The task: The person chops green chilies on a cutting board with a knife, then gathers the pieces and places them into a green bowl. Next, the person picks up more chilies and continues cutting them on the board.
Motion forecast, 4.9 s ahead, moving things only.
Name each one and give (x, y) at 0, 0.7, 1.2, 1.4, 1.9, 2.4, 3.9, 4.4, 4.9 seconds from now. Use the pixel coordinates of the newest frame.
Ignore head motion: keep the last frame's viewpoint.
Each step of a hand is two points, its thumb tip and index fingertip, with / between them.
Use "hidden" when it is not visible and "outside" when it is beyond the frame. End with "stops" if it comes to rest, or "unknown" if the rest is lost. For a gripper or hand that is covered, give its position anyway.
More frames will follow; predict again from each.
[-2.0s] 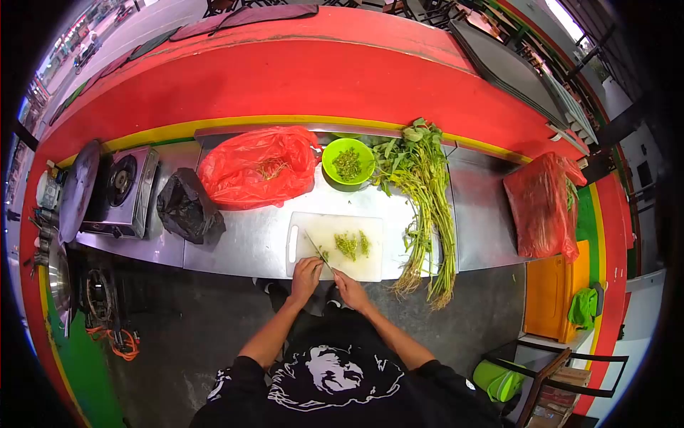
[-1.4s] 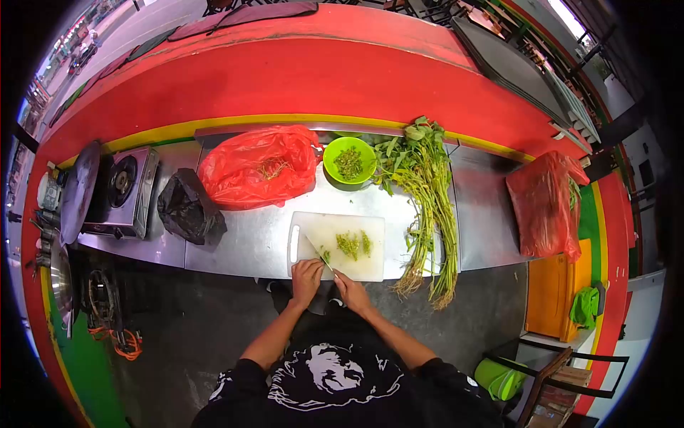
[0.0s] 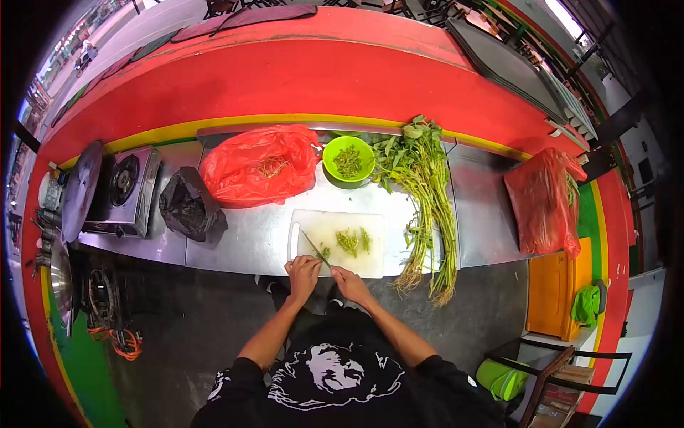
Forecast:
kitchen knife: (321, 256) (319, 255) (316, 255) (315, 253) (315, 257) (318, 260) (326, 262) (328, 260) (324, 275)
left hand: (320, 262)/(320, 259) (319, 263)/(318, 259) (317, 264)/(317, 259) (316, 263)/(316, 258) (315, 264)/(314, 260) (314, 263)/(314, 259) (310, 261)/(308, 253) (321, 266)/(321, 250) (303, 265)/(305, 250)
right hand: (332, 269)/(330, 264) (327, 268)/(327, 260) (326, 270)/(324, 261) (323, 265)/(323, 258) (324, 275)/(325, 266) (326, 275)/(327, 267) (335, 280)/(335, 271) (335, 281)/(333, 273) (333, 289)/(334, 282)

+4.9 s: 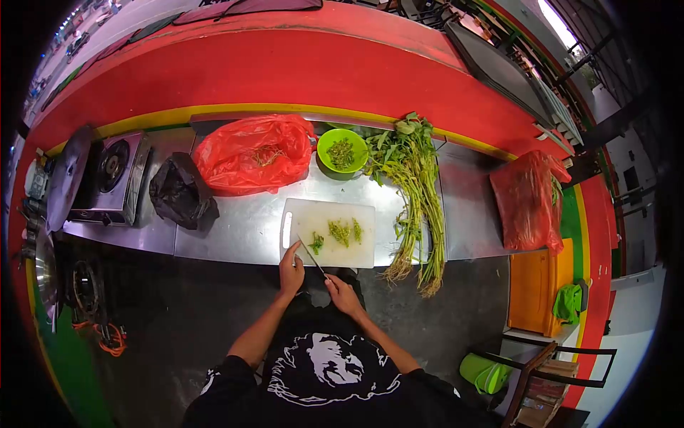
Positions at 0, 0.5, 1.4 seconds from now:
kitchen knife: (316, 264) (334, 250) (339, 252)
small bunch of green chilies: (316, 243) (332, 231) (332, 230)
left hand: (296, 253)/(298, 239) (320, 246)/(316, 228) (288, 243)/(285, 236)
right hand: (326, 278)/(327, 271) (343, 269)/(341, 264) (349, 266)/(347, 262)

